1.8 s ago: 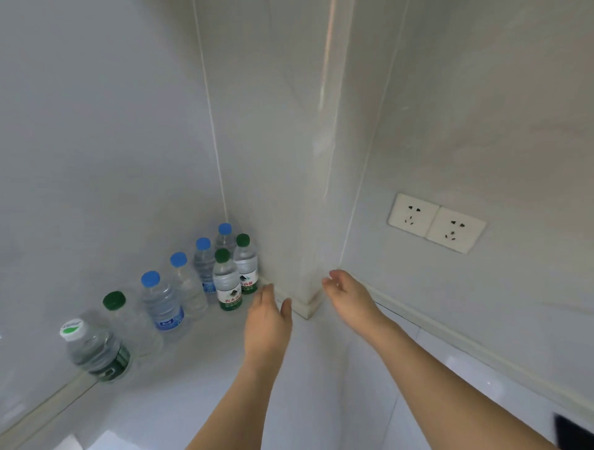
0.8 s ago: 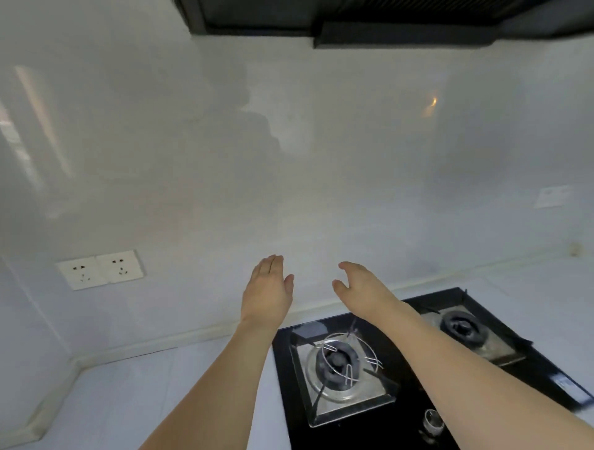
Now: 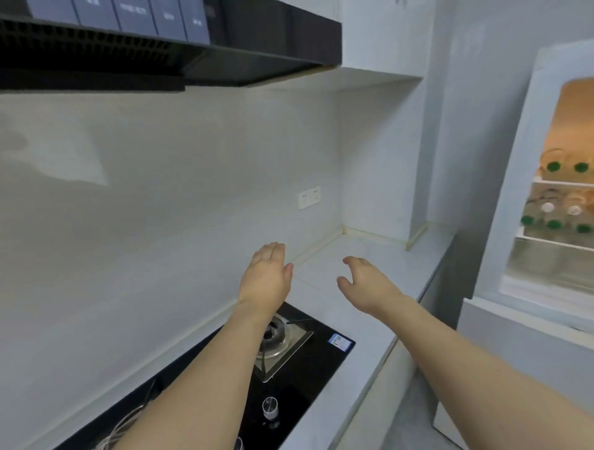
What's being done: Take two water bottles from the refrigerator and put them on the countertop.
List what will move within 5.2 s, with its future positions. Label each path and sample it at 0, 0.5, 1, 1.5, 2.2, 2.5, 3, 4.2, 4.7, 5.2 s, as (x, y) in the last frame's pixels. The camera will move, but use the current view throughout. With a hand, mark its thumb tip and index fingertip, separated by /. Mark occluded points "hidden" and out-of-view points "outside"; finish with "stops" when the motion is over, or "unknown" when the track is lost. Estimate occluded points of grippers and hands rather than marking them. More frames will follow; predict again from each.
unlabeled clear bottle with green cap: (579, 162) (579, 162) (579, 162) (579, 162) (579, 162) (579, 162) (582, 160) (581, 159) outside (579, 148)
left hand: (287, 259)/(278, 238) (384, 249)/(377, 232) (422, 225)/(419, 211) (488, 210)/(492, 196) (585, 164)/(588, 156) (590, 160)/(585, 154) (588, 168)/(574, 159) outside outside outside
right hand: (341, 275)/(346, 256) (433, 269)/(440, 253) (470, 242)/(476, 234) (536, 222)/(544, 211) outside outside outside outside outside outside

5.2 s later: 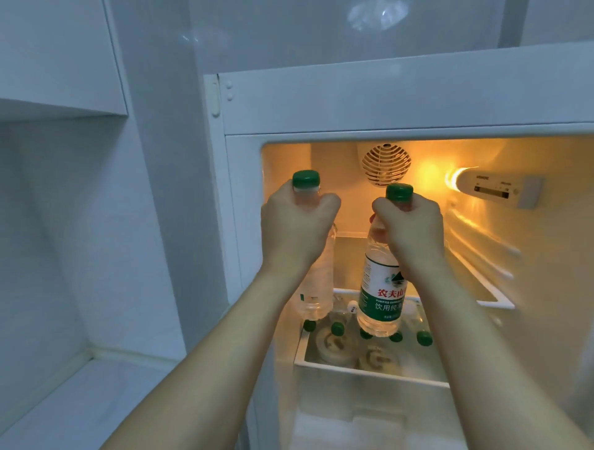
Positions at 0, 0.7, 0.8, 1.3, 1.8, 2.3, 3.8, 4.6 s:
unlabeled clear bottle with green cap: (316, 257) outside outside hidden hidden hidden hidden hidden
green-capped water bottle with green and white label: (384, 269) (93, 423) outside hidden hidden hidden hidden hidden
left hand: (328, 196)/(323, 202) outside outside unknown
right hand: (375, 202)/(376, 213) outside/(45, 341) outside unknown

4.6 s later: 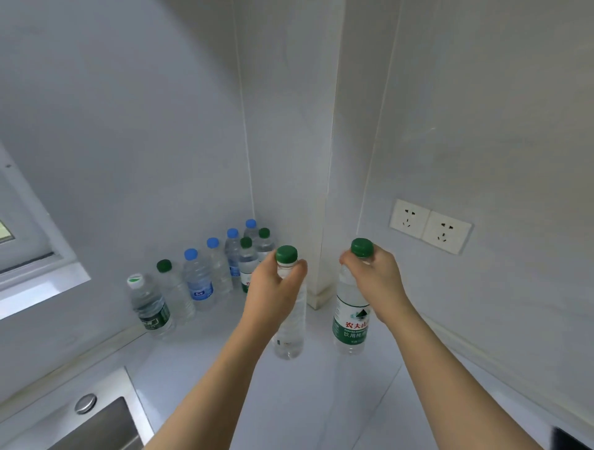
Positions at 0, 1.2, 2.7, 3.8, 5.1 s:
unlabeled clear bottle with green cap: (290, 309) (192, 290) (197, 282) (216, 297) hidden
green-capped water bottle with green and white label: (354, 301) (229, 286) (224, 279) (224, 279) hidden
left hand: (301, 262)/(291, 274) (209, 288)/(198, 282) (211, 299)/(197, 301) (416, 290)/(408, 261) unknown
right hand: (343, 255)/(350, 265) (218, 269)/(223, 262) (227, 275)/(229, 264) (472, 324)/(485, 293) unknown

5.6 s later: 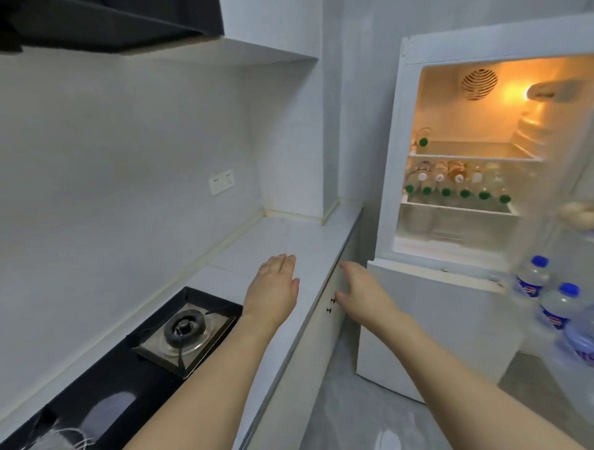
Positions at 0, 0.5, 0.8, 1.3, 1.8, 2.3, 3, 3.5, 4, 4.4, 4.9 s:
green-capped water bottle with green and white label: (423, 137) (423, 137) (423, 137) (423, 137) (423, 137) (430, 135) (442, 124) (439, 145) (435, 167) (430, 187) (429, 190)
left hand: (296, 274)/(290, 251) (350, 228)/(348, 212) (369, 200)/(368, 187) (428, 175)/(432, 164) (440, 144)/(439, 139) (429, 144)/(426, 145) (455, 106)/(440, 107) unknown
right hand: (339, 289)/(341, 261) (382, 242)/(386, 225) (395, 214)/(400, 199) (445, 188)/(452, 176) (462, 156)/(470, 146) (463, 149)/(469, 150) (464, 148)/(469, 152) (467, 154)/(474, 149) (463, 179)/(469, 176) (457, 175)/(461, 181) (458, 173)/(470, 177)

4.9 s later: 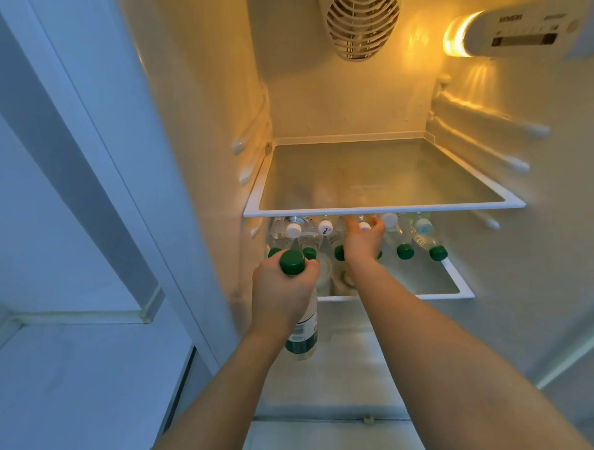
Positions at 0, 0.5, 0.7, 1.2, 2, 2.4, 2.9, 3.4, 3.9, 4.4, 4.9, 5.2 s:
green-capped water bottle with green and white label: (300, 311) (301, 321) (307, 324) (301, 323) (255, 409) outside hidden hidden hidden hidden hidden hidden
white-capped bottle of amber drink: (363, 224) (382, 234) (394, 232) (384, 270) (340, 378) outside hidden hidden hidden hidden hidden hidden
left hand: (312, 257)/(309, 277) (311, 264)/(307, 284) (316, 268)/(314, 287) (309, 270)/(307, 290) (251, 348)/(239, 373) outside unknown
right hand: (352, 217)/(372, 217) (394, 241)/(401, 244) (408, 223)/(414, 227) (409, 211)/(412, 217) (351, 284)/(359, 293) outside unknown

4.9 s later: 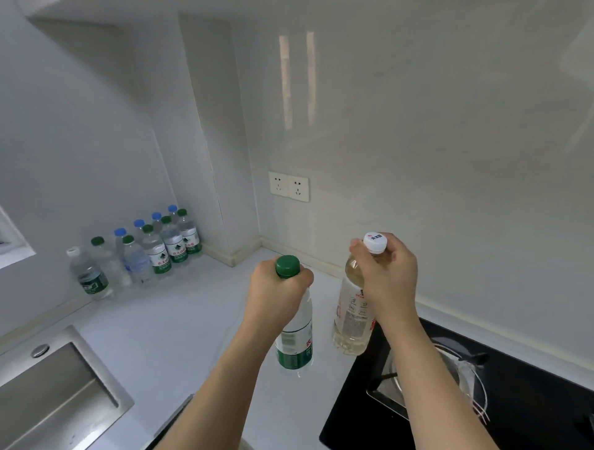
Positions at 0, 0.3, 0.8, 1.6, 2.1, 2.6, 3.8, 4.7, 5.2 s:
green-capped water bottle with green and white label: (293, 318) (285, 302) (250, 283) (152, 303) (122, 316) (132, 314) (134, 311) (111, 311) (111, 311)
white-capped bottle of amber drink: (357, 300) (338, 278) (284, 260) (180, 270) (137, 278) (137, 284) (134, 283) (124, 282) (124, 282)
left hand: (305, 278)/(297, 285) (289, 249)/(283, 258) (233, 226)/(232, 235) (119, 245)/(114, 254) (88, 258)/(87, 260) (101, 278)/(85, 281) (108, 284)/(91, 284) (175, 271)/(169, 257) (267, 267)/(273, 251)
right hand: (353, 240)/(359, 249) (330, 219)/(336, 226) (268, 205)/(272, 211) (147, 231)/(149, 230) (96, 245)/(101, 244) (98, 256)/(99, 251) (98, 254)/(102, 252) (203, 260)/(208, 245) (295, 280)/(304, 261)

